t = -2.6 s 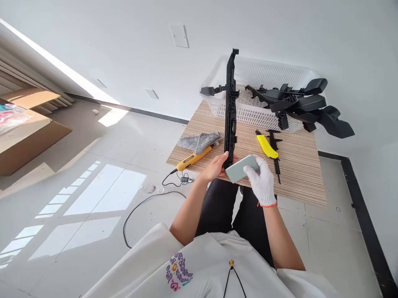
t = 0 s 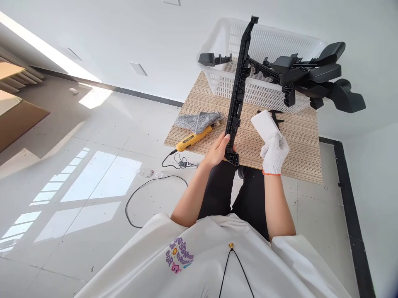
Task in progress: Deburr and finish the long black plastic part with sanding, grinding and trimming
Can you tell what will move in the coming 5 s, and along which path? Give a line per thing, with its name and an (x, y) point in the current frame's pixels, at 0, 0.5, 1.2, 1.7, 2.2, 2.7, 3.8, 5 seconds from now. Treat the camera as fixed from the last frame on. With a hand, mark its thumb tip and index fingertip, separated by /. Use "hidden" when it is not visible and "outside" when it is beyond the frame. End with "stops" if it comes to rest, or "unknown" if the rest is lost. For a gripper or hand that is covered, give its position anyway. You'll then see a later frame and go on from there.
long black plastic part: (239, 93) (240, 90) (235, 85) (240, 86) (242, 85) (244, 85) (241, 87) (238, 83)
green and white sanding sponge: (266, 127) (228, 133) (217, 119) (228, 118) (234, 113) (234, 107) (231, 116) (234, 111)
left hand: (231, 133)/(237, 136) (233, 134)/(237, 139) (220, 117)/(219, 115) (242, 128)/(233, 108) (248, 119)/(241, 100) (248, 112)/(243, 95) (245, 123)/(241, 104) (241, 118)/(242, 102)
right hand: (273, 131)/(269, 135) (234, 143)/(236, 140) (232, 150)/(241, 134) (236, 150)/(241, 134) stops

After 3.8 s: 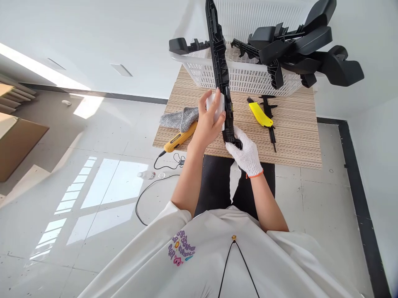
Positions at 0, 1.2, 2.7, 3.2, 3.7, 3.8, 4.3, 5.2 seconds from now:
long black plastic part: (221, 73) (217, 69) (232, 65) (241, 65) (231, 64) (239, 67) (235, 63) (239, 60)
green and white sanding sponge: (215, 108) (218, 101) (199, 90) (191, 99) (210, 93) (194, 94) (230, 95) (233, 97)
left hand: (230, 113)/(225, 93) (226, 109)/(226, 90) (206, 100)/(200, 77) (202, 101)/(196, 87) (219, 100)/(214, 86) (203, 95)/(196, 85) (242, 103)/(239, 85) (238, 106)/(242, 89)
right hand: (228, 143)/(229, 126) (228, 144)/(227, 126) (234, 138)/(234, 121) stops

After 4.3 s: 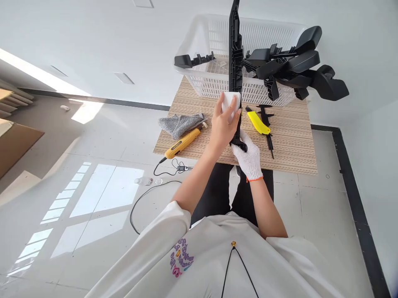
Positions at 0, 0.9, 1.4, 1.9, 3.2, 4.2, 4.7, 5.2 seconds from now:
green and white sanding sponge: (231, 105) (233, 107) (216, 75) (219, 94) (233, 109) (215, 103) (232, 115) (208, 104)
left hand: (241, 113)/(239, 97) (238, 116)/(242, 100) (218, 87)/(225, 67) (221, 91)/(217, 82) (236, 104)/(232, 86) (219, 95)/(211, 79) (234, 110)/(230, 97) (214, 96)/(208, 85)

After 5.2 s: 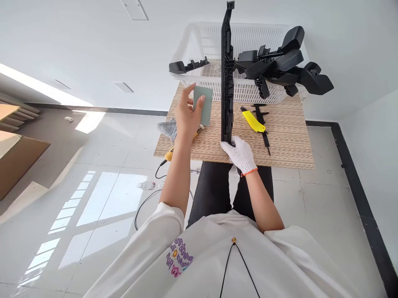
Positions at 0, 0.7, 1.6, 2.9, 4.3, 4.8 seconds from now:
green and white sanding sponge: (203, 105) (222, 116) (206, 121) (210, 112) hidden hidden
left hand: (207, 98)/(201, 88) (223, 109)/(217, 97) (209, 114)/(203, 104) (207, 103)/(202, 101) unknown

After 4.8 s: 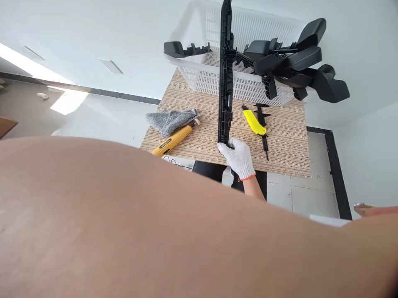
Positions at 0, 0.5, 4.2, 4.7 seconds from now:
long black plastic part: hidden (226, 73) (229, 83) (230, 82)
green and white sanding sponge: hidden (255, 116) (229, 132) (217, 113)

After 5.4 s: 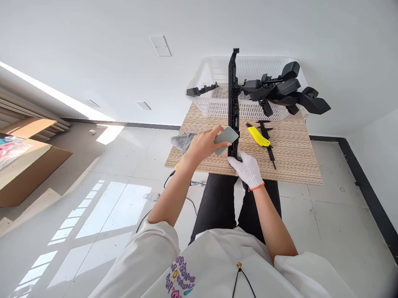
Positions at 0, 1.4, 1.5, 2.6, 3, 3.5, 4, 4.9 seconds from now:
long black plastic part: (233, 106) (234, 109) (234, 109) (217, 115) (218, 115) (227, 122) (238, 128) (238, 131)
green and white sanding sponge: (225, 140) (225, 103) (226, 103) (210, 109) (200, 109) (210, 114) (222, 122) (198, 107)
left hand: (229, 143)/(222, 134) (230, 101)/(225, 105) (231, 101)/(225, 106) (212, 100)/(202, 110) (201, 99)/(191, 108) (213, 106)/(202, 113) (225, 115)/(212, 120) (195, 96)/(186, 110)
right hand: (229, 156)/(231, 163) (228, 157)/(231, 161) (228, 157)/(231, 161) (227, 158)/(230, 161) (227, 159)/(230, 163) (231, 166)/(234, 171) (228, 145)/(228, 143) (236, 140)/(232, 144)

